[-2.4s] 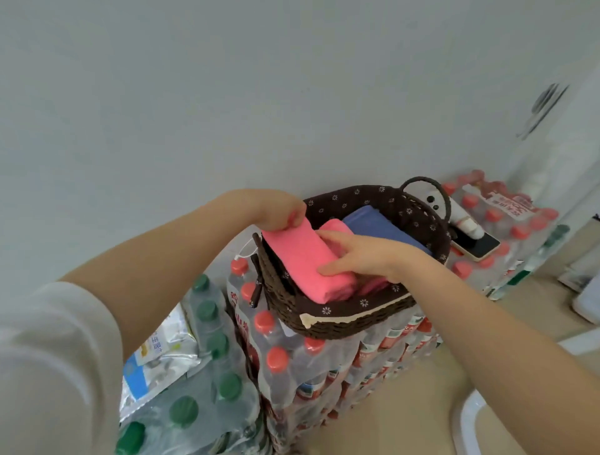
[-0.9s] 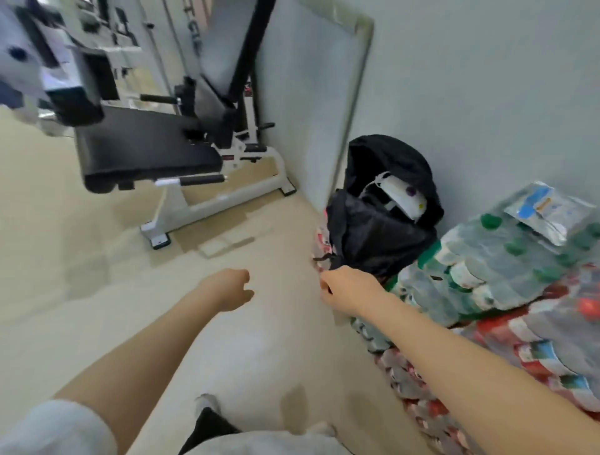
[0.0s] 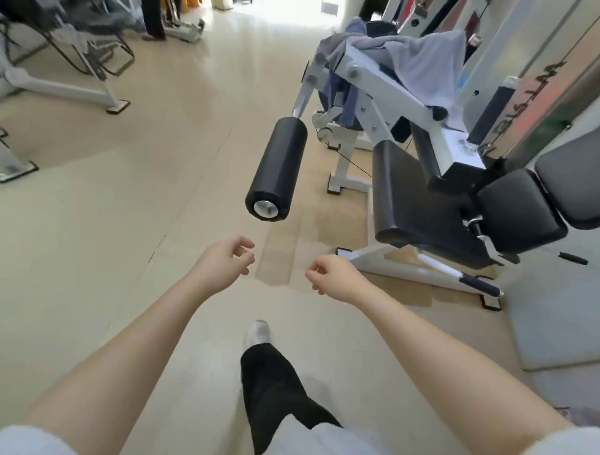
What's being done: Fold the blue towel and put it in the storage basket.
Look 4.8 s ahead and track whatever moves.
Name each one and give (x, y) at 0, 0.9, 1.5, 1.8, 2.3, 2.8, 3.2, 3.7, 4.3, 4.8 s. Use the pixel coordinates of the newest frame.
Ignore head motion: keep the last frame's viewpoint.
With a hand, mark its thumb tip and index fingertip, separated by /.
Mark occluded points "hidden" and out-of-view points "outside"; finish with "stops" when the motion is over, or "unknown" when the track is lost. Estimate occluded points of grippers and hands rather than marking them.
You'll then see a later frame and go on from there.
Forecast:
blue towel: (343, 97) (343, 97) (343, 97) (343, 97) (358, 74) (289, 60) (275, 71) (279, 96) (245, 90) (240, 111)
left hand: (250, 252)/(254, 246) (259, 82)/(264, 84) (319, 19)/(324, 21) (354, 17)/(367, 17) (357, 20)/(368, 21) outside (270, 5)/(279, 19) (267, 59)/(277, 69) (246, 6)/(247, 11) (268, 20)/(267, 16)
right hand: (311, 271)/(308, 279) (282, 93)/(280, 99) (330, 21)/(335, 22) (371, 28)/(380, 46) outside outside outside outside (237, 15)/(234, 13) (195, 53)/(206, 55)

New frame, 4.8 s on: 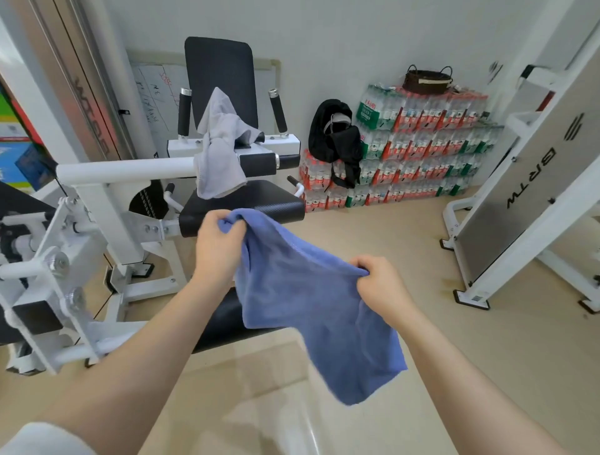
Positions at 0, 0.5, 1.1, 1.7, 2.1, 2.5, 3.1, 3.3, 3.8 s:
blue towel: (314, 296) (330, 344) (329, 335) (324, 324) (328, 329) (316, 325) (268, 288) (249, 270) (235, 235)
left hand: (240, 220)/(241, 216) (327, 273)/(331, 281) (295, 261)/(303, 248) (325, 255)/(330, 257) (344, 282)/(343, 272) (279, 240)/(280, 252) (183, 228)/(194, 248) (169, 221)/(181, 234) (161, 173)/(170, 186)
right hand: (372, 286)/(352, 285) (362, 277)/(348, 274) (339, 276)/(331, 282) (322, 270)/(344, 287) (329, 261)/(348, 290) (342, 287)/(356, 303) (349, 257)/(349, 267) (332, 247)/(341, 251) (307, 187)/(318, 198)

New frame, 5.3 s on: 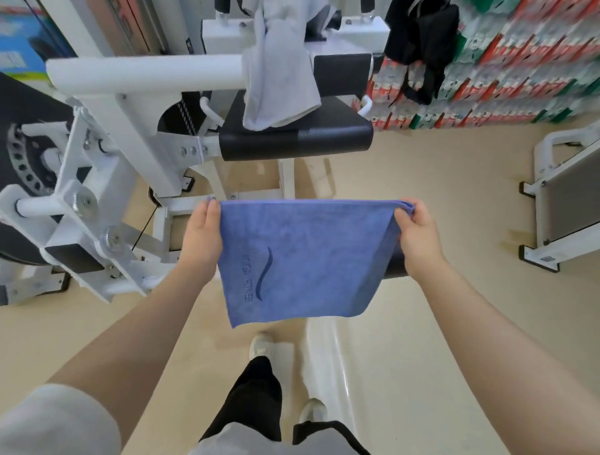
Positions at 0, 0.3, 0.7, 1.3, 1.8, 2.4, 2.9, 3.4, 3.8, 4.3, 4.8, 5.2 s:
blue towel: (302, 258) (318, 169) (314, 264) (302, 251) (311, 264) (305, 257) (306, 258) (313, 259) (325, 263) (294, 251) (283, 254) (269, 263)
left hand: (214, 200)/(224, 220) (199, 140)/(217, 161) (242, 256)/(247, 272) (246, 236)/(254, 243) (259, 258)/(259, 257) (256, 246)/(246, 226) (278, 294)/(276, 245) (277, 296)/(277, 243) (333, 282)/(325, 241) (326, 279)/(323, 245) (240, 252)/(250, 252) (246, 245)/(244, 255)
right hand: (397, 211)/(393, 207) (434, 155)/(431, 146) (403, 272)/(397, 271) (362, 235)/(363, 237) (373, 262)/(376, 264) (353, 231)/(368, 220) (336, 243)/(352, 227) (361, 252)/(372, 258) (364, 256)/(364, 253) (325, 252)/(325, 230) (252, 262)/(264, 232) (273, 258)/(275, 240)

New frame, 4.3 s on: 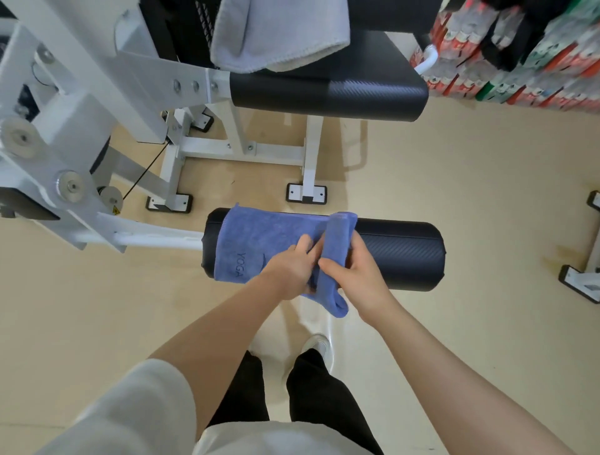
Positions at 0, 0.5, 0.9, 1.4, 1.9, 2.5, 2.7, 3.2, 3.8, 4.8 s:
blue towel: (286, 242) (271, 241) (254, 246) (266, 246) (259, 248) (228, 236) (232, 250) (319, 229) outside outside
left hand: (319, 281)/(325, 239) (221, 230)/(235, 231) (232, 221)/(228, 232) (254, 257)/(245, 254) (253, 264)/(259, 229) (237, 208)/(228, 189) (248, 216)/(250, 205) (333, 171)/(347, 189) outside outside
right hand: (321, 257)/(328, 227) (233, 245)/(255, 209) (260, 245)/(268, 222) (280, 249)/(300, 226) (261, 260)/(280, 236) (211, 236)/(212, 224) (252, 250)/(247, 231) (309, 225)/(340, 200) outside outside

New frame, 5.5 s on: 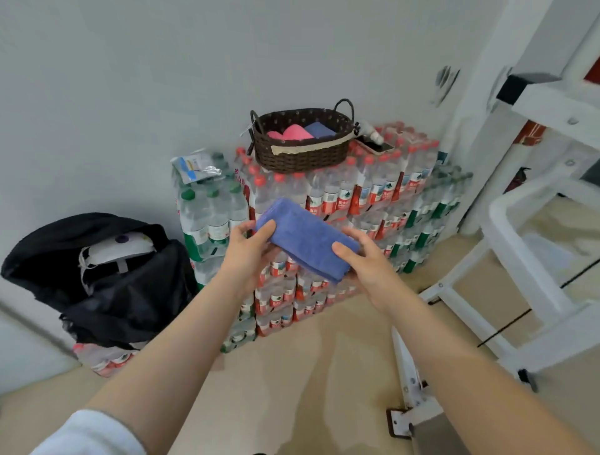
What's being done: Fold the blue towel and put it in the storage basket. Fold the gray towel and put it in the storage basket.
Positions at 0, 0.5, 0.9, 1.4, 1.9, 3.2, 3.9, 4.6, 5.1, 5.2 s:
blue towel: (307, 238) (310, 104) (314, 122) (310, 123) (325, 109) hidden hidden hidden hidden hidden
left hand: (273, 222)/(261, 221) (290, 95)/(286, 94) (299, 123)/(291, 118) (306, 138)/(301, 127) (263, 162)/(265, 158) unknown
right hand: (332, 241)/(338, 227) (320, 117)/(331, 113) (319, 125)/(329, 124) (309, 136)/(309, 122) (280, 152)/(274, 157) unknown

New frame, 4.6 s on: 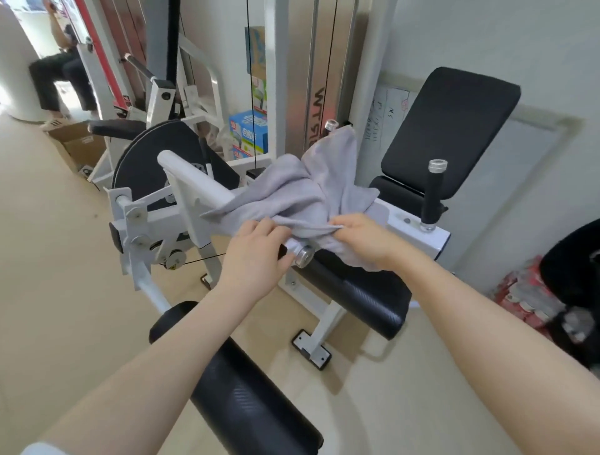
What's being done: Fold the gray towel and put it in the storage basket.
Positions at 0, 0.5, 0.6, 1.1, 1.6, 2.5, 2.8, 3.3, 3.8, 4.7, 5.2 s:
gray towel: (309, 195) (409, 359) (424, 354) (496, 356) (526, 426) (529, 406) outside (513, 401) (523, 444) outside outside
left hand: (295, 255)/(290, 236) (394, 291)/(383, 292) (408, 311)/(400, 307) (511, 297)/(521, 325) (595, 374)/(585, 333) (519, 388)/(485, 329) (586, 437)/(546, 421) (498, 358)/(487, 362) (490, 378)/(474, 374) outside outside
right hand: (331, 231)/(327, 242) (454, 265)/(448, 265) (495, 279)/(484, 261) (552, 357)/(514, 335) (591, 360)/(578, 349) outside (599, 447)/outside outside outside outside outside

